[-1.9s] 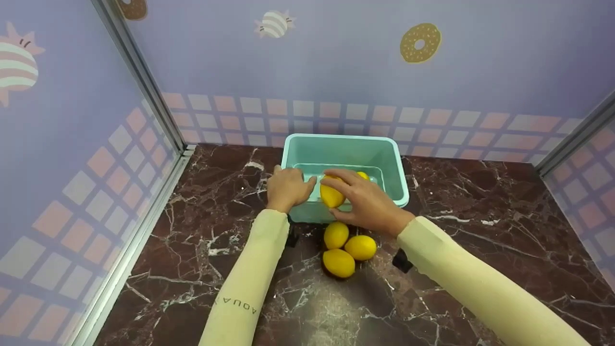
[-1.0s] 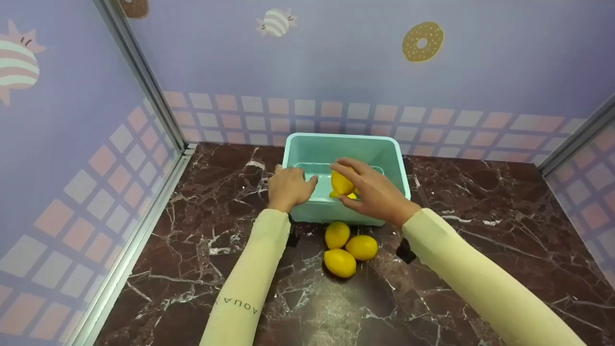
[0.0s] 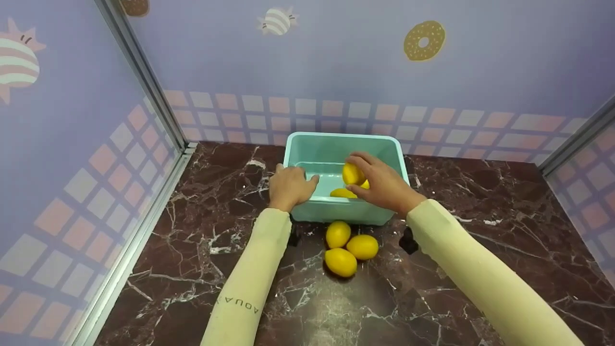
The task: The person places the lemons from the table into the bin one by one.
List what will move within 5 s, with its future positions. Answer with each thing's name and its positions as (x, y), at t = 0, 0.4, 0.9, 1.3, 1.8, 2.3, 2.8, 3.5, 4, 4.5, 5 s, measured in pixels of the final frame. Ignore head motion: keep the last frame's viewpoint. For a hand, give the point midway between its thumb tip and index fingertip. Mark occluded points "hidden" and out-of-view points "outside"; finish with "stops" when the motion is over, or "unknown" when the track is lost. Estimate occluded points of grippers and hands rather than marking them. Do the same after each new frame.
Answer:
yellow lemon: (353, 174) (357, 173) (359, 175) (358, 178) hidden hidden hidden hidden hidden (369, 199) (369, 199)
right hand: (342, 170) (347, 169) (348, 172) (348, 175) (349, 172) (353, 170) (352, 171) (348, 176) (345, 180) (347, 185) (347, 192)

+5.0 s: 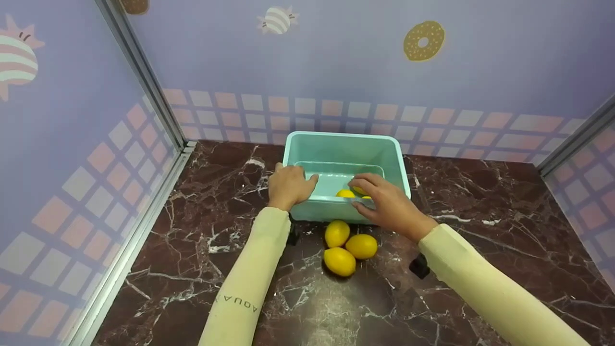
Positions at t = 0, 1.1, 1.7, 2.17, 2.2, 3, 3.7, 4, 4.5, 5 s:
right hand: (346, 191) (351, 200) (351, 210) (351, 215) (351, 216) (350, 226) (350, 233) (351, 235) (351, 239) (352, 242)

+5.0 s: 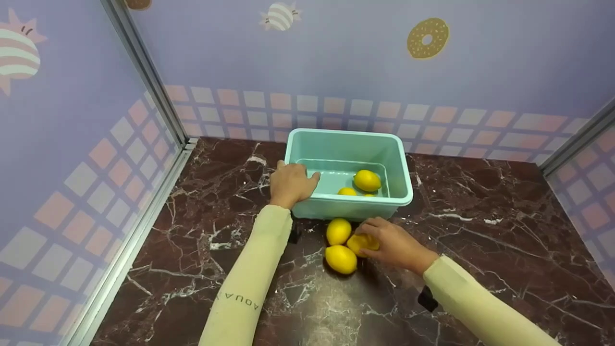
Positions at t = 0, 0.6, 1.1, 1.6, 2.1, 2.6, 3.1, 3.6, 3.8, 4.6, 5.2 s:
yellow lemon: (362, 244) (360, 247) (361, 249) (360, 250) (360, 250) (360, 246) (361, 240) (360, 235) (360, 233) (361, 230) (360, 227)
right hand: (354, 240) (353, 243) (353, 247) (351, 249) (352, 247) (352, 243) (353, 235) (351, 230) (351, 229) (351, 226) (351, 223)

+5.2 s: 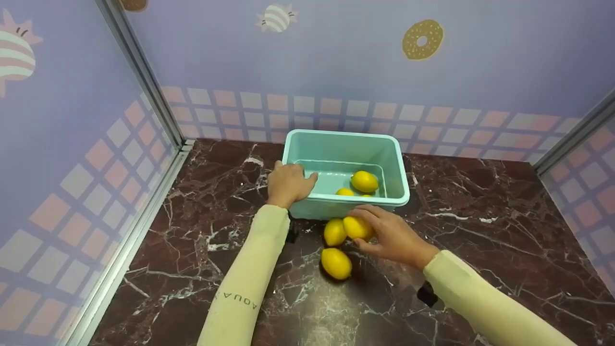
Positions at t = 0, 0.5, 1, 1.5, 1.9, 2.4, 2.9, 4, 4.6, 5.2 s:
yellow lemon: (357, 227) (358, 224) (358, 219) (359, 215) (360, 213) (360, 207) (361, 199) (356, 190) (354, 185) (351, 182)
right hand: (349, 223) (349, 220) (349, 216) (349, 212) (350, 208) (350, 202) (351, 194) (346, 184) (344, 181) (342, 178)

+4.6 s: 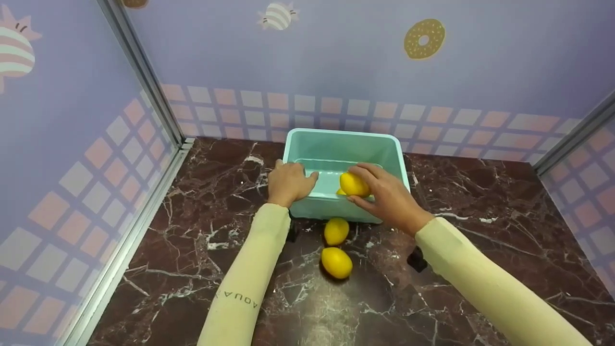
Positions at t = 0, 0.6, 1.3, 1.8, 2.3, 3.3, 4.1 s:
right hand: (345, 180) (343, 178) (341, 176) (341, 177) (341, 180) (336, 190) (335, 199)

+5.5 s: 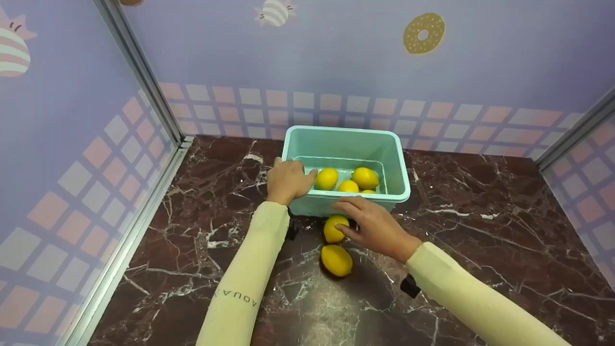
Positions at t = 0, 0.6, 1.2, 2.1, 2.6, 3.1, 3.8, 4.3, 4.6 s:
right hand: (331, 213) (330, 217) (329, 220) (327, 224) (326, 228) (326, 230) stops

